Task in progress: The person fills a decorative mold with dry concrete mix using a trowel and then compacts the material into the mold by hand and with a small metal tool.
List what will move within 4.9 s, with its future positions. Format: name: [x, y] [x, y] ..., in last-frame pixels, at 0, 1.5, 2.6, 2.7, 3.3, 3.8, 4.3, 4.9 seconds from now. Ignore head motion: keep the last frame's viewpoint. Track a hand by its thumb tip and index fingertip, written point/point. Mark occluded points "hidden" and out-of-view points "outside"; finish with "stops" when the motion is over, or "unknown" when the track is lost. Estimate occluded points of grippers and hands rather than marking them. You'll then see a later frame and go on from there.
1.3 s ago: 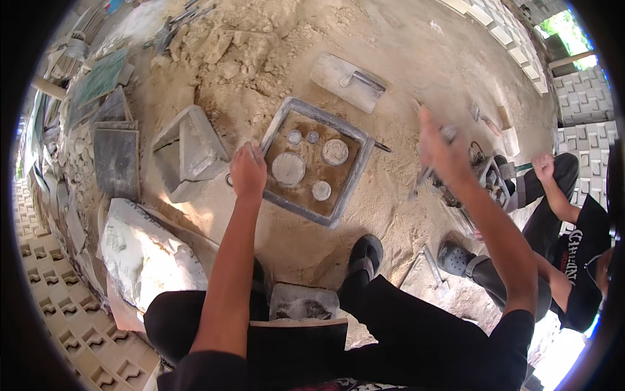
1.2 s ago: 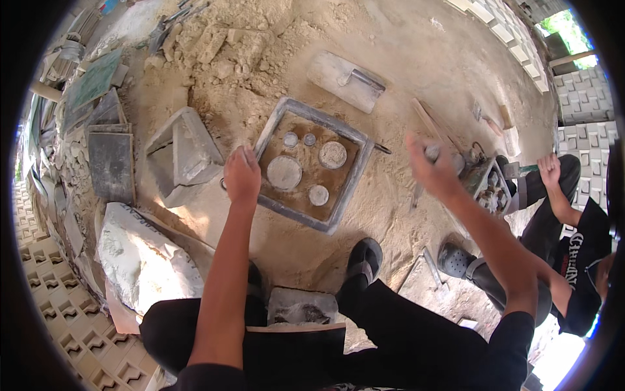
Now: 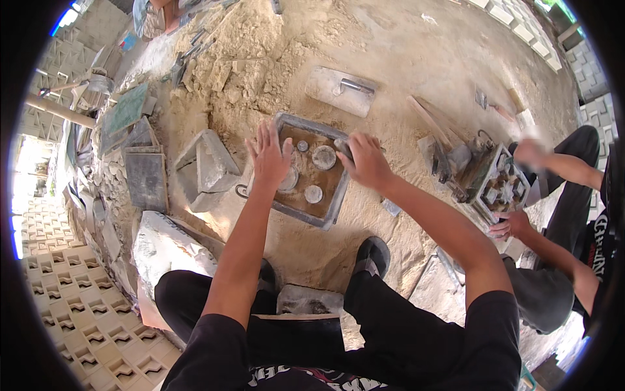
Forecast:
flat rectangular trowel: [341, 91] [343, 95] [312, 103] [317, 101] [328, 94] [352, 84] [334, 77] [309, 93]
long metal tamper with flat head: [371, 184] [382, 174] stops
left hand: [291, 142]/[274, 124] [279, 137]/[269, 151] [281, 136]/[271, 151] [282, 136]/[272, 153] [279, 132]/[271, 147] [286, 131]/[273, 146] [284, 132]/[272, 146] [281, 138]/[276, 153]
right hand: [340, 157]/[348, 146] [342, 94]/[347, 88] [312, 96]/[313, 87] [319, 95]/[320, 86] [340, 91]/[328, 75] [339, 113]/[318, 98] [337, 82]/[325, 63] [298, 86]/[307, 72]

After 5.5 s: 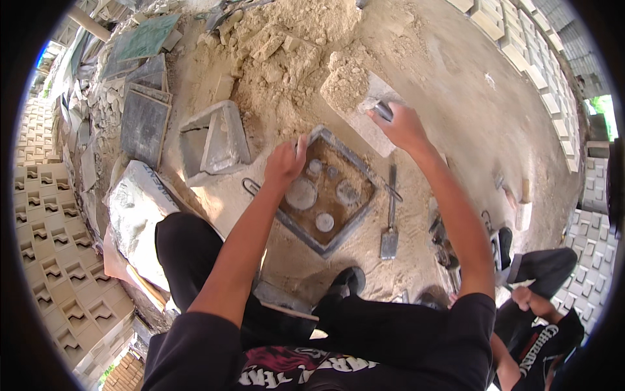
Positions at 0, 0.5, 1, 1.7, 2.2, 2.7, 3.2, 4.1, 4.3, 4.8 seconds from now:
flat rectangular trowel: [365, 110] [335, 208] [346, 206] [379, 234] [392, 227] [394, 142] [355, 94] [399, 212] [391, 238] [362, 247]
left hand: [306, 138]/[297, 148] [288, 134]/[305, 129] [302, 163]/[306, 153] [311, 183]/[305, 159] [334, 140]/[333, 129] [329, 141]/[314, 124] [328, 146]/[313, 131] [326, 162]/[326, 149] [333, 197]/[332, 174] [326, 206]/[326, 189]
right hand: [370, 114]/[388, 120] [335, 209]/[358, 208] [344, 197]/[359, 195] [379, 231]/[403, 232] [392, 216]/[414, 224] [393, 135]/[405, 143] [354, 80]/[366, 88] [396, 213]/[414, 212] [387, 237]/[405, 235] [359, 251]/[376, 246]

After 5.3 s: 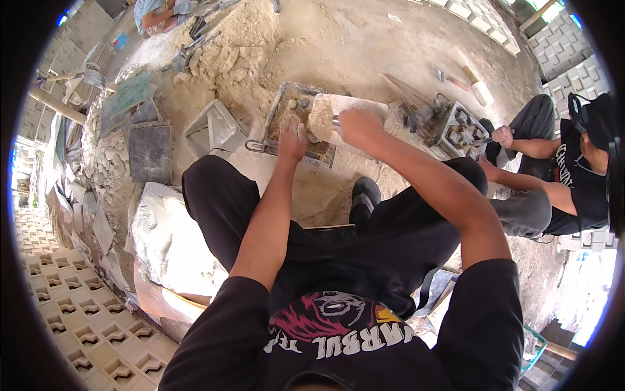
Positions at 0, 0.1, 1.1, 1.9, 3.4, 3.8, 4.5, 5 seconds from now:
flat rectangular trowel: [347, 120] [360, 117] [367, 86] [315, 62] [383, 100] [398, 90] [394, 113] [401, 110]
left hand: [305, 125]/[298, 119] [312, 127]/[300, 117] [305, 107]/[289, 88] [304, 110]/[289, 89] [315, 128]/[291, 115] [338, 136]/[333, 114] [327, 153]/[306, 142] [318, 145]/[303, 128]
right hand: [350, 130]/[353, 129] [351, 127]/[355, 126] [361, 79]/[374, 83] [316, 58]/[327, 61] [378, 88]/[402, 95] [396, 80]/[420, 92] [390, 99]/[415, 107] [396, 96]/[420, 105]

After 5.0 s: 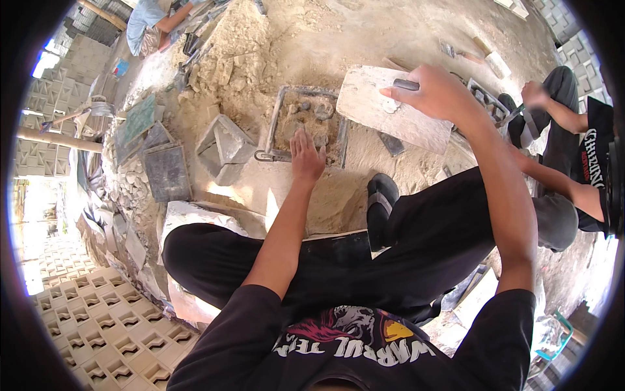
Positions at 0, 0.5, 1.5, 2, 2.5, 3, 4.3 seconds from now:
flat rectangular trowel: [394, 108] [393, 105] [395, 98] [389, 97] [384, 98] [399, 110] [400, 121]
left hand: [322, 147]/[304, 131] [344, 137]/[332, 126] [340, 111]/[337, 106] [293, 117]/[290, 101] [286, 160]/[282, 140] [320, 164]/[310, 150] [303, 103]/[289, 90]
right hand: [384, 94]/[417, 97] [384, 95]/[413, 99] [392, 87]/[425, 97] [386, 88]/[416, 95] [377, 85]/[404, 89] [390, 98]/[423, 100] [396, 113]/[421, 114]

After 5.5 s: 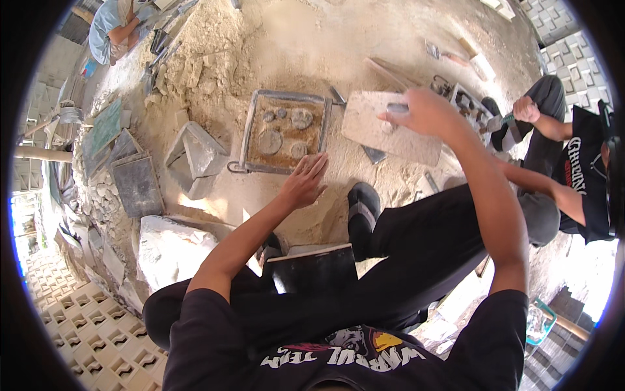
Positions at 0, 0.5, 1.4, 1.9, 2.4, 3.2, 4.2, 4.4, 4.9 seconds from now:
flat rectangular trowel: [392, 126] [388, 126] [394, 123] [392, 124] [394, 124] [392, 128] [386, 133] [385, 134] [372, 112]
left hand: [326, 183]/[327, 158] [298, 174]/[304, 150] [285, 177]/[287, 160] [289, 159]/[278, 160] [285, 162]/[277, 157] [278, 139]/[261, 130] [284, 126]/[276, 111] [279, 125]/[272, 107] [271, 109]/[265, 100]
right hand: [383, 118]/[412, 117] [377, 108]/[407, 113] [381, 106]/[412, 110] [380, 107]/[412, 110] [381, 107]/[413, 109] [380, 112]/[411, 112] [379, 125]/[403, 119] [378, 127]/[402, 119] [371, 98]/[396, 105]

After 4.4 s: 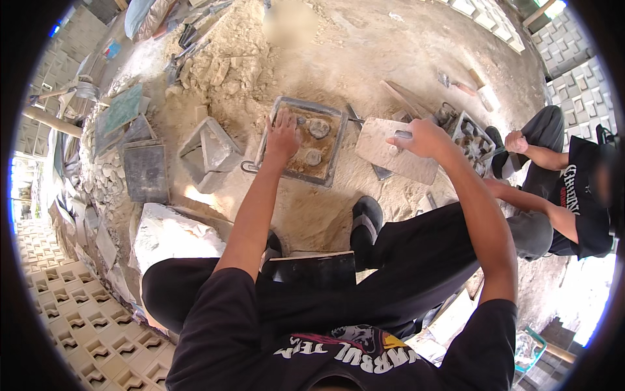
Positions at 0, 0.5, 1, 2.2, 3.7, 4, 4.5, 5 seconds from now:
flat rectangular trowel: [396, 150] [387, 129] [340, 85] stops
long metal tamper with flat head: [380, 170] [380, 170] [380, 170] [370, 139] [402, 118] [314, 134] [287, 123] [287, 131]
left hand: [297, 132]/[292, 115] [292, 116]/[286, 107] [275, 121]/[271, 129] [272, 89]/[264, 87] [288, 55]/[267, 51] [273, 101]/[265, 77] [265, 113]/[254, 96] [265, 118]/[251, 104]
right hand: [391, 142]/[412, 138] [386, 116]/[408, 125] [344, 81]/[355, 86] [365, 116]/[370, 115] [374, 52]/[377, 77] [308, 85]/[312, 117] [301, 89]/[302, 114] [303, 91]/[308, 115]

